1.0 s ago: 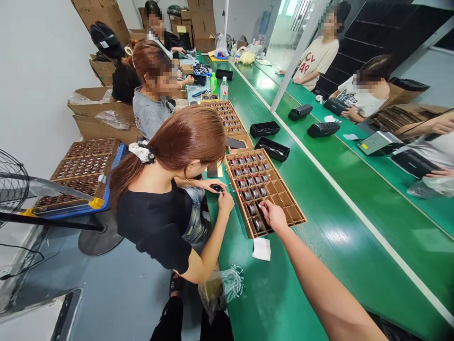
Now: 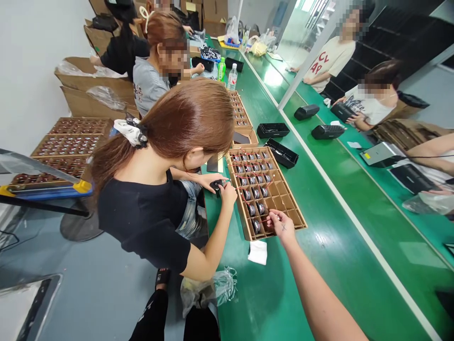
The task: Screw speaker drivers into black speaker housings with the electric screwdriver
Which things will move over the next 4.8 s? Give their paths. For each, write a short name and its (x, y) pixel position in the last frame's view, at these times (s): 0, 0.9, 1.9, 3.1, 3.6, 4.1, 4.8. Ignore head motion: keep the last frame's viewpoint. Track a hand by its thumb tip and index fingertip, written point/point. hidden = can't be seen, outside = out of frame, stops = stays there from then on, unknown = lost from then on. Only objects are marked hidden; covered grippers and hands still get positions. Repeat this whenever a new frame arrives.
stack of round speaker drivers: (256, 225) (262, 233) hidden outside hidden hidden hidden
left hand: (238, 191)/(232, 188) (241, 200)/(238, 191) (238, 194)/(235, 190) (248, 323)/outside (243, 239)/(246, 237) (257, 266)/(257, 256) (235, 235)/(245, 252)
right hand: (270, 209)/(269, 211) (278, 229)/(277, 220) (254, 185)/(259, 183) unknown

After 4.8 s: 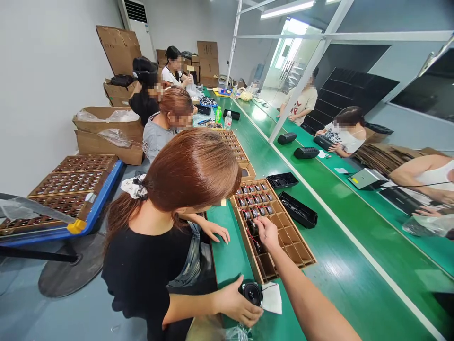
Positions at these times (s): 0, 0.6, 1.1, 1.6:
left hand: (248, 278)/(260, 300) (247, 243)/(252, 247) (281, 252)/(283, 254) (280, 248)/(279, 245)
right hand: (252, 219)/(254, 218) outside outside (255, 295)/(259, 293)

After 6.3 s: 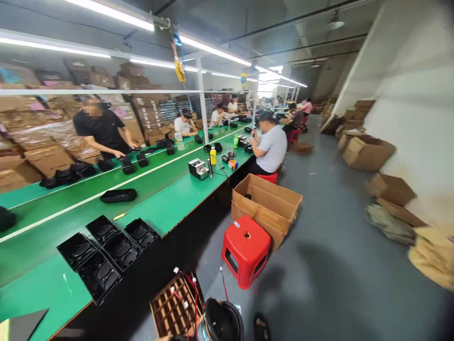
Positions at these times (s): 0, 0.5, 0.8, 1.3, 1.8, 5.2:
speaker driver with red wire: hidden hidden hidden (194, 191) (187, 191) (180, 191)
black speaker housing: (118, 195) (118, 195) (118, 195) (118, 195) (118, 195) (144, 181)

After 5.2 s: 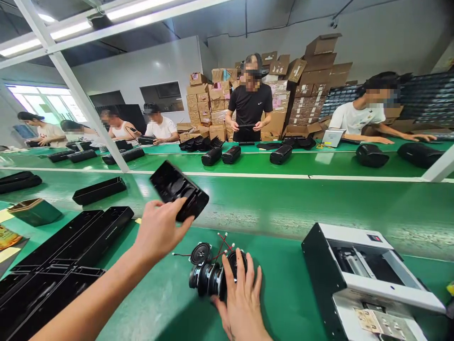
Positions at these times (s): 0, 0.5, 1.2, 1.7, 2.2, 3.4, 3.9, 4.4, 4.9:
speaker driver with red wire: (236, 266) (243, 257) (268, 340) outside (275, 288) (274, 307) outside outside outside
speaker driver with red wire: (201, 253) (201, 253) (199, 247) (197, 252) (193, 261) (136, 301) (127, 332) outside outside
black speaker housing: (179, 191) (190, 242) outside stops
right hand: (220, 286)/(224, 255) (245, 266)/(238, 253) (269, 289)/(262, 284) (255, 334)/(259, 329) (268, 272)/(271, 270) (280, 325)/(263, 293) outside/(289, 322) outside outside

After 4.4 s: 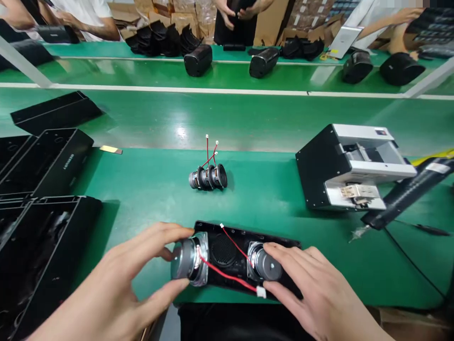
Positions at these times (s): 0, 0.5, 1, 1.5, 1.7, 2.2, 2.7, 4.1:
speaker driver with red wire: (264, 261) (260, 257) (260, 257) (256, 256) (255, 256) (252, 255) (258, 255) (301, 233)
speaker driver with red wire: (190, 260) (204, 266) (202, 265) (201, 268) (202, 272) (219, 259) (227, 248) hidden
left hand: (192, 280)/(194, 240) (201, 285)/(206, 254) (195, 285)/(200, 248) (187, 289)/(194, 244) (188, 290)/(196, 252) (210, 270)/(231, 250) (220, 261)/(233, 251) (224, 254)/(261, 243)
right hand: (272, 276)/(264, 250) (260, 272)/(255, 247) (262, 271)/(256, 248) (254, 258)/(249, 251) (243, 252)/(240, 259) (256, 257)/(254, 264) (271, 271)/(261, 266) (439, 172)/(395, 173)

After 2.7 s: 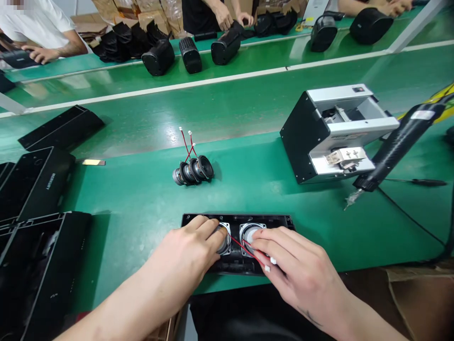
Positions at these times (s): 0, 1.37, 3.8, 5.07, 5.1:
speaker driver with red wire: (253, 239) (305, 207) stops
speaker driver with red wire: (220, 238) hidden hidden (283, 205) (283, 205)
left hand: (213, 252)/(225, 240) (218, 244)/(252, 226) (287, 218)/(290, 202) (261, 229)/(288, 208) (262, 228)/(289, 208)
right hand: (263, 251)/(251, 249) (424, 121)/(381, 131) unknown

